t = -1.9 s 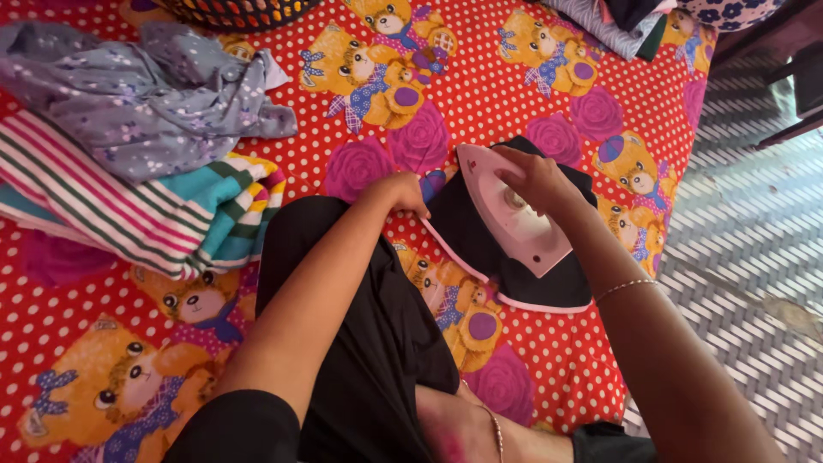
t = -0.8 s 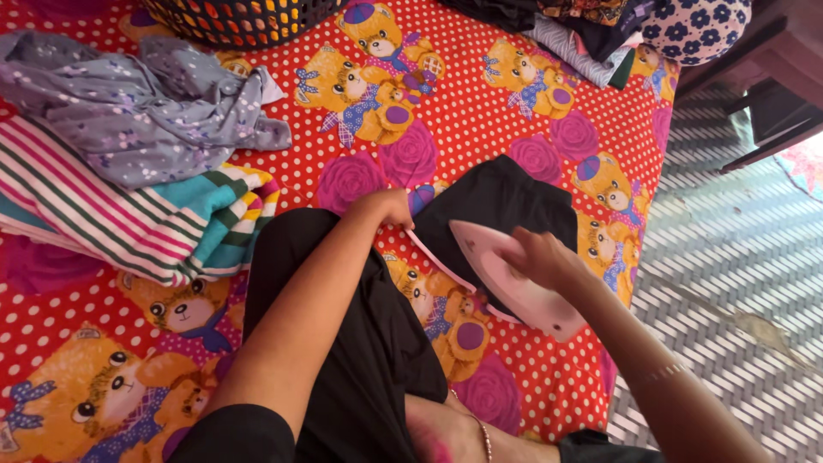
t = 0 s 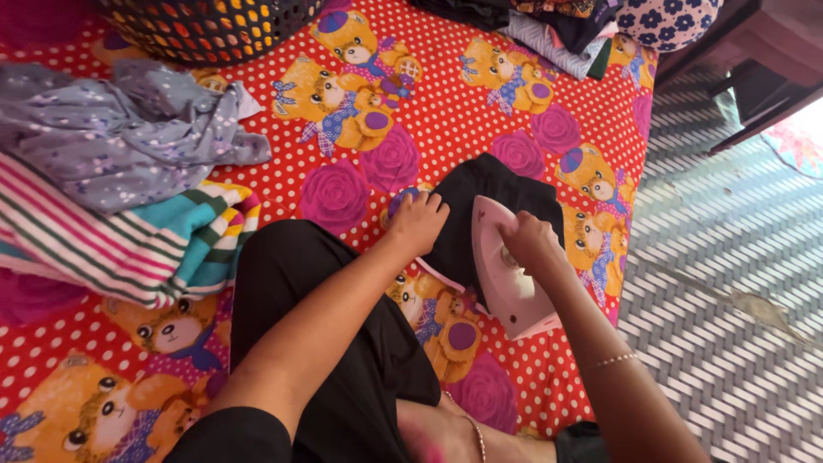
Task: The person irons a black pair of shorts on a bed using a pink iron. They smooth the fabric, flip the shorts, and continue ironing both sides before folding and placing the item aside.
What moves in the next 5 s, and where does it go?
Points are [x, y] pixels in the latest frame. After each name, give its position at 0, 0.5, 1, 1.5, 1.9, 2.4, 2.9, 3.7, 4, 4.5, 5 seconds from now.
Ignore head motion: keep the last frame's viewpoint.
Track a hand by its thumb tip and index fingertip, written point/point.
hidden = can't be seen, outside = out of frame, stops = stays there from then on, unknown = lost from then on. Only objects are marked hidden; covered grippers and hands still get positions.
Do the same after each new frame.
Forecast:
pink iron: [512, 270] [502, 237] [519, 282] [526, 283] [535, 270] [546, 284] [567, 294] [565, 313] [575, 281] [604, 328] [523, 290]
black shorts with pink trim: [473, 221] [474, 235] [478, 222] [478, 208] [483, 229] [486, 219] [494, 223] [494, 222] [492, 220] [501, 231] [494, 221]
left hand: [428, 230]/[439, 211] [447, 221]/[444, 214] [477, 243]/[470, 207] [490, 237]/[495, 213] [493, 258]/[498, 234] [492, 252]/[496, 229] [494, 252]/[497, 230] [492, 249]/[495, 229] [492, 249]/[494, 228] [498, 267]/[493, 234] [479, 258]/[484, 233]
right hand: [497, 220]/[513, 225] [491, 191]/[510, 195] [517, 231]/[537, 233] [528, 238]/[535, 216] [537, 221]/[545, 203] [547, 237]/[556, 217] [570, 247]/[580, 226] [573, 264]/[583, 246] [586, 234]/[597, 217] [614, 284]/[628, 258] [530, 239]/[540, 234]

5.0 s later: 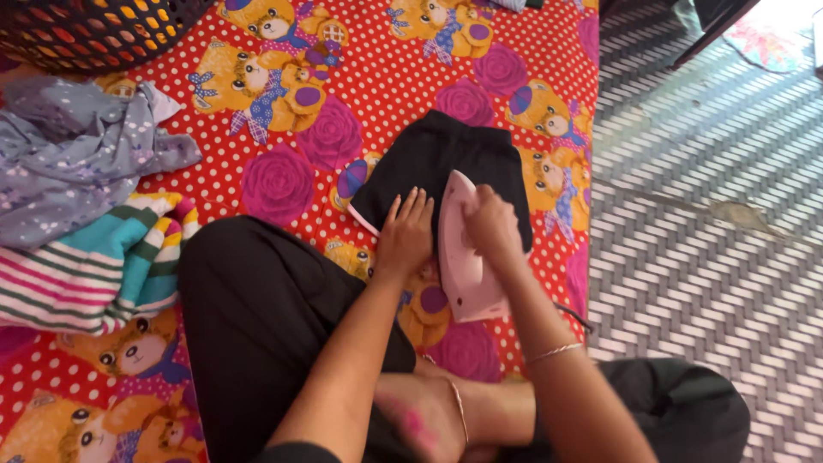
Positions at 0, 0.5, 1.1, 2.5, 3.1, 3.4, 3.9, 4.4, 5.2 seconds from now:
pink iron: [473, 250] [462, 217] [475, 213] [501, 229] [517, 240] [515, 215] [525, 247] [541, 249] [468, 242]
left hand: [427, 223]/[430, 197] [420, 211]/[424, 195] [426, 208]/[432, 187] [441, 204]/[443, 189] [440, 202]/[443, 187] [438, 203]/[441, 186] [431, 213]/[429, 189] [428, 214]/[428, 190] [422, 220]/[424, 193]
right hand: [473, 197]/[485, 190] [462, 165]/[472, 147] [473, 168]/[484, 147] [495, 177]/[507, 158] [512, 192]/[524, 170] [511, 169]/[521, 149] [529, 202]/[540, 184] [542, 202]/[550, 181] [467, 194]/[475, 173]

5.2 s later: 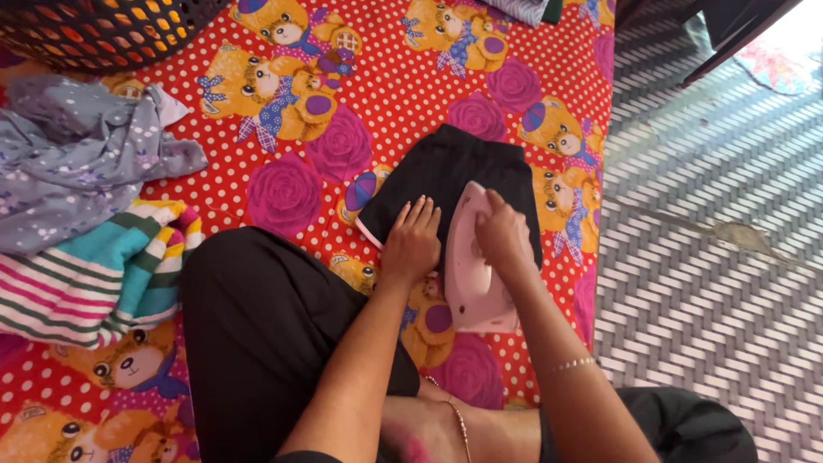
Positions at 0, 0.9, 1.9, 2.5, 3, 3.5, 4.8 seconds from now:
pink iron: [481, 260] [491, 229] [517, 251] [518, 249] [526, 231] [531, 264] [516, 260]
left hand: [434, 235]/[437, 208] [435, 234]/[437, 206] [454, 229]/[460, 204] [450, 229]/[457, 206] [451, 229]/[456, 206] [450, 228]/[453, 205] [449, 228]/[448, 196]
right hand: [482, 212]/[490, 190] [492, 178]/[503, 159] [513, 205]/[525, 184] [518, 198]/[530, 182] [524, 182]/[536, 164] [533, 218]/[546, 197] [510, 214]/[521, 189]

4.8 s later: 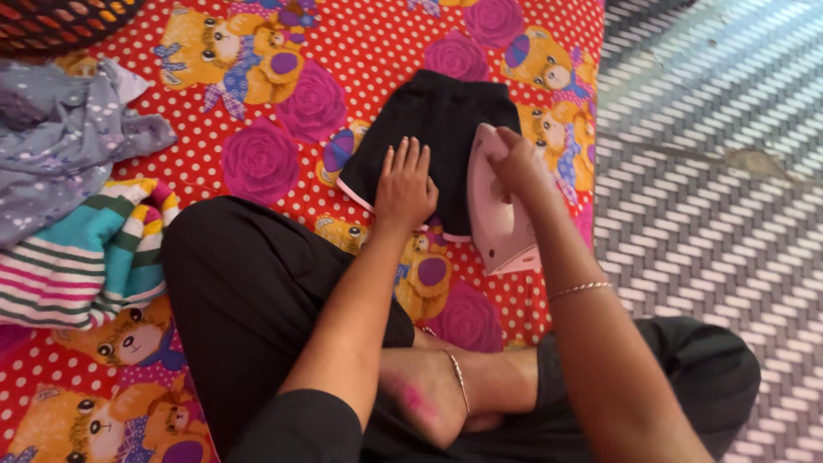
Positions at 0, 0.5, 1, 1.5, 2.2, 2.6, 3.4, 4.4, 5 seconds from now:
pink iron: [502, 203] [493, 193] [491, 221] [481, 177] [492, 240] [479, 187] [488, 225] [483, 205] [485, 219]
right hand: [490, 155]/[500, 127] [481, 144]/[488, 121] [478, 170]/[488, 145] [468, 131]/[477, 109] [476, 190]/[484, 162] [465, 141]/[473, 116] [474, 177]/[481, 149] [465, 156]/[475, 130] [468, 172]/[476, 144]

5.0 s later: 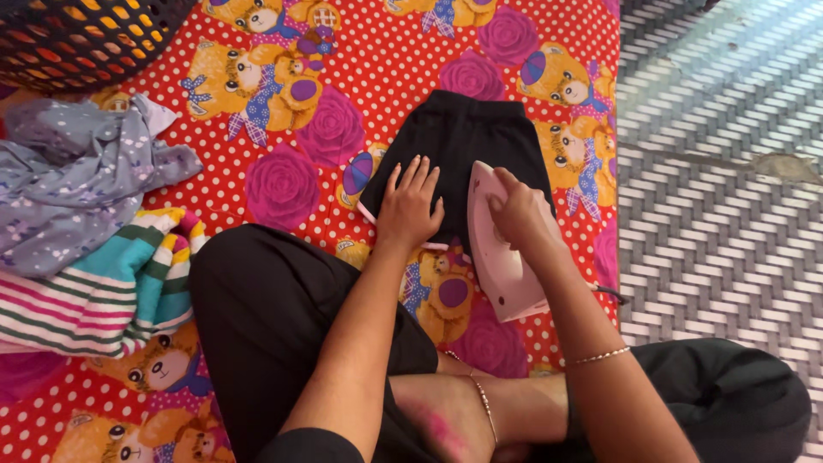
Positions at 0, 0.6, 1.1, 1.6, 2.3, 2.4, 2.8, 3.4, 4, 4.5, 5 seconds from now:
pink iron: [508, 244] [507, 206] [507, 217] [524, 232] [536, 222] [540, 232] [532, 192] [545, 208] [586, 233] [603, 250] [533, 302]
black shorts with pink trim: [457, 167] [453, 167] [451, 166] [455, 170] [456, 170] [457, 172] [455, 171] [455, 170] [468, 178] [461, 176] [470, 179]
left hand: [439, 200]/[435, 166] [438, 198]/[434, 169] [436, 198]/[433, 169] [436, 200]/[434, 171] [435, 197]/[434, 170] [435, 200]/[434, 171] [433, 196]/[432, 170] [433, 197]/[432, 171] [435, 198]/[435, 172] [415, 159]/[400, 140] [437, 121]/[413, 112]
right hand: [490, 196]/[498, 168] [490, 159]/[499, 132] [485, 165]/[494, 139] [510, 183]/[523, 154] [523, 174]/[534, 150] [529, 184]/[540, 156] [521, 143]/[534, 121] [536, 159]/[549, 134] [585, 182]/[599, 157] [589, 208]/[603, 180] [506, 288]/[480, 255]

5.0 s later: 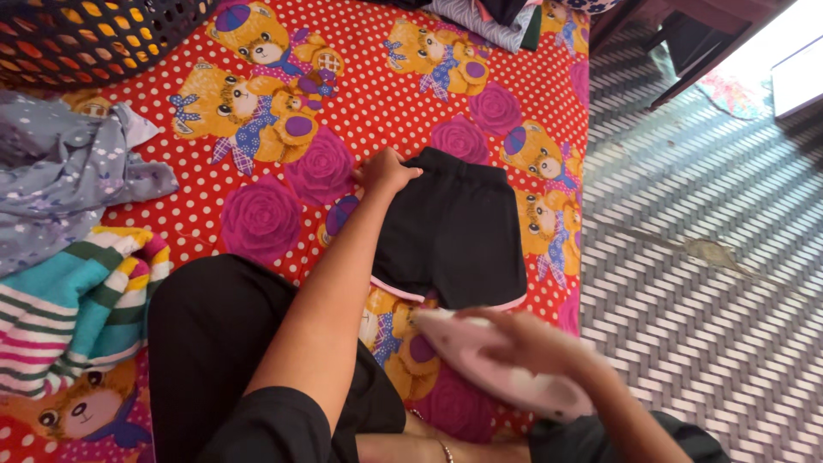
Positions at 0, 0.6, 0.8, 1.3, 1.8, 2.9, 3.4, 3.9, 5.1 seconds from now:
pink iron: [504, 364] [479, 383] [479, 383] [479, 383] [479, 383] [525, 335] [475, 285] [454, 253] [439, 265]
black shorts with pink trim: [447, 231] [448, 236] [457, 232] [488, 212] [477, 209] [476, 214] [477, 213] [475, 211] [470, 207]
left hand: [421, 173]/[398, 160] [436, 175]/[428, 159] [456, 172]/[452, 163] [426, 179]/[410, 180] [432, 264]/[419, 270] [428, 236]/[418, 217] [421, 328]/[421, 304] [401, 206]/[385, 206] [384, 201]/[375, 197]
right hand: [483, 352]/[459, 315] [509, 261]/[521, 259] [545, 260]/[539, 248] [594, 204]/[612, 200] [494, 258]/[496, 263] [524, 322]/[531, 317] [464, 257]/[467, 228] [441, 228]/[445, 193] [425, 238]/[428, 204]

